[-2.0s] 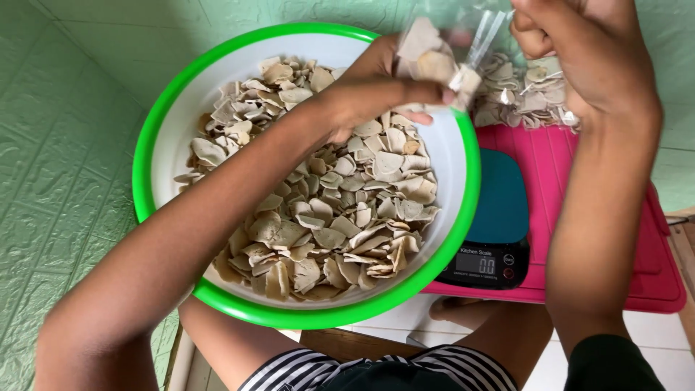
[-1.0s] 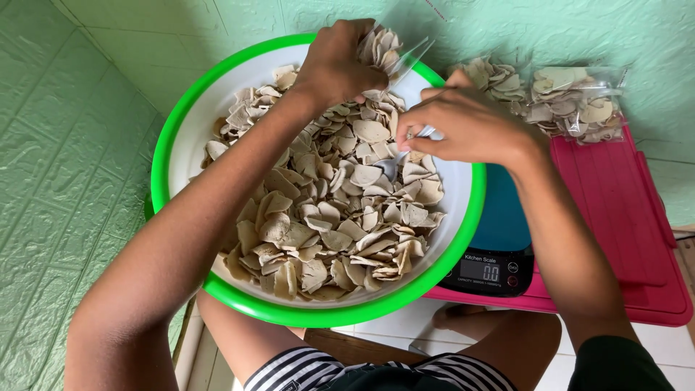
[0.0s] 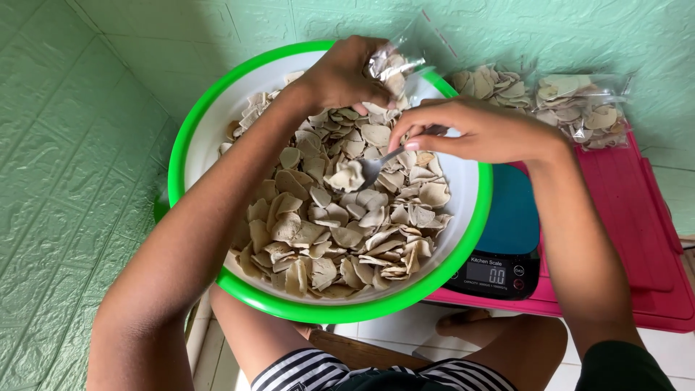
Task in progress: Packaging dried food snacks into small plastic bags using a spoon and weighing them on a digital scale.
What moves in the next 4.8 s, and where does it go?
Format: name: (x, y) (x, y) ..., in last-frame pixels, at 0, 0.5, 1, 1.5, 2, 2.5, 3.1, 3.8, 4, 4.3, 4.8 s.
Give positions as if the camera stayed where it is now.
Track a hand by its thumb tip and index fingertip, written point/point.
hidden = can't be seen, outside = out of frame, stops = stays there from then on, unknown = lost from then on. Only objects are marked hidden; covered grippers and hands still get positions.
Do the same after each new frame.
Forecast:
metal spoon: (392, 153) (499, 73) (485, 82) (399, 145) (390, 158) (393, 152) (493, 34) outside outside (600, 69) (511, 125)
small clear plastic bag of snacks: (402, 61) (405, 92) (392, 54) (386, 37) (388, 46) (394, 53) (430, 84) (459, 71) (514, 92) (562, 167) (505, 200)
left hand: (393, 110)/(404, 65) (393, 132)/(409, 102) (397, 71)/(400, 52) (393, 70)/(388, 53) (395, 78)/(388, 54) (399, 83)/(386, 62) (415, 119)/(430, 94) (452, 112)/(455, 20) (469, 95)/(465, 15) (434, 70)/(438, 73) (434, 79)/(437, 82)
right hand: (408, 148)/(390, 154) (519, 74)/(509, 71) (500, 83)/(492, 69) (403, 146)/(391, 142) (400, 160)/(385, 160) (409, 150)/(389, 154) (516, 39)/(501, 23) (457, 64)/(495, 34) (522, 58)/(592, 32) (571, 149)/(578, 131) (510, 175)/(504, 143)

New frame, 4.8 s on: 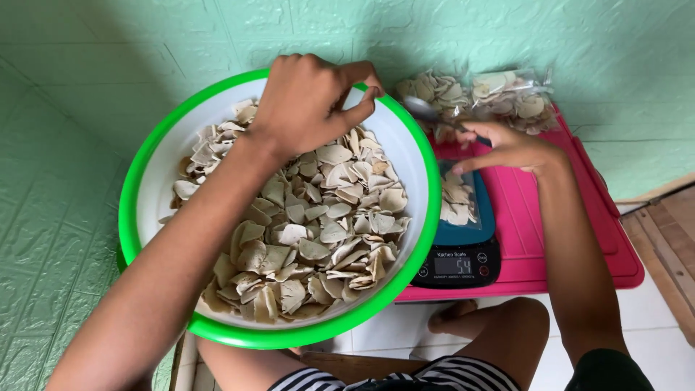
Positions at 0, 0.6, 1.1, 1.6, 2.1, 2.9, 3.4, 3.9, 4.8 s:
metal spoon: (451, 124) (521, 86) (514, 123) (490, 140) (492, 136) (504, 133) (506, 133) (537, 128) (406, 157)
small clear plastic bag of snacks: (456, 193) (455, 195) (455, 195) (455, 195) (455, 195) (455, 195) (455, 195) (458, 151) (330, 64)
left hand: (366, 92)/(371, 94) (374, 105)/(368, 107) (371, 109)/(363, 109) (375, 118)/(365, 118) (380, 117)/(368, 119) (379, 122)/(369, 128) (399, 146)/(383, 148) (402, 134)/(404, 141) (336, 72)/(326, 45)
right hand: (457, 170)/(449, 140) (501, 94)/(506, 124) (460, 142)/(478, 153) (457, 180)/(449, 175) (457, 166)/(453, 158) (459, 165)/(453, 160) (463, 165)/(459, 161) (475, 139)/(469, 140) (414, 157)/(386, 135)

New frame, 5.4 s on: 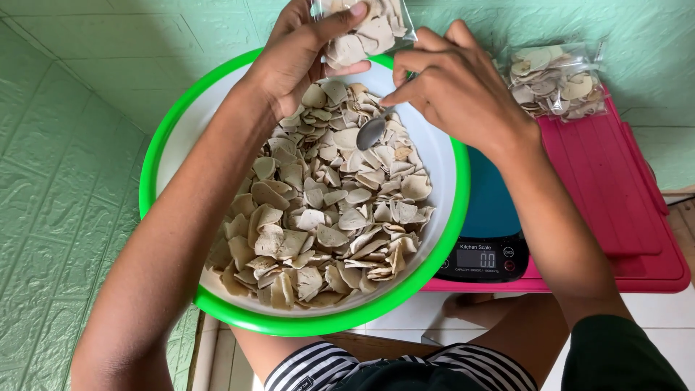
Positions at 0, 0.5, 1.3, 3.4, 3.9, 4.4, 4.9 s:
metal spoon: (387, 113) (383, 113) (371, 149) (450, 24) (354, 185) (379, 149) (377, 152)
small clear plastic bag of snacks: (363, 26) (334, 24) (326, 17) (349, 42) (329, 14) (342, 20) (355, 24)
left hand: (365, 9)/(345, 10) (357, 31)/(325, 10) (342, 35)/(320, 19) (362, 82)/(354, 31) (351, 47)/outside (351, 67)/(334, 20) (360, 72)/(349, 14)
right hand: (405, 91)/(380, 98) (402, 88)/(375, 101) (384, 145)/(367, 144) (488, 38)/(440, 41) (373, 177)/(349, 187) (400, 138)/(370, 152) (401, 139)/(367, 150)

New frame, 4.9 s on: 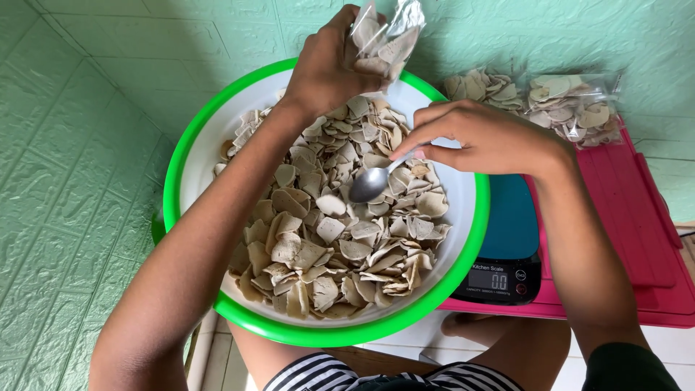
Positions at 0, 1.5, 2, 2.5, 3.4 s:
metal spoon: (397, 163) (496, 61) (618, 106) (533, 185) (491, 106)
small clear plastic bag of snacks: (386, 41) (427, 83) (560, 144) (514, 201) (503, 209)
left hand: (386, 87)/(380, 31) (431, 125)/(438, 82) (421, 57)/(443, 69) (407, 51)/(430, 57) (397, 39)/(416, 46)
right hand: (422, 153)/(388, 161) (450, 80)/(451, 53) (598, 103)/(580, 97) (548, 182)/(529, 191) (517, 116)/(484, 99)

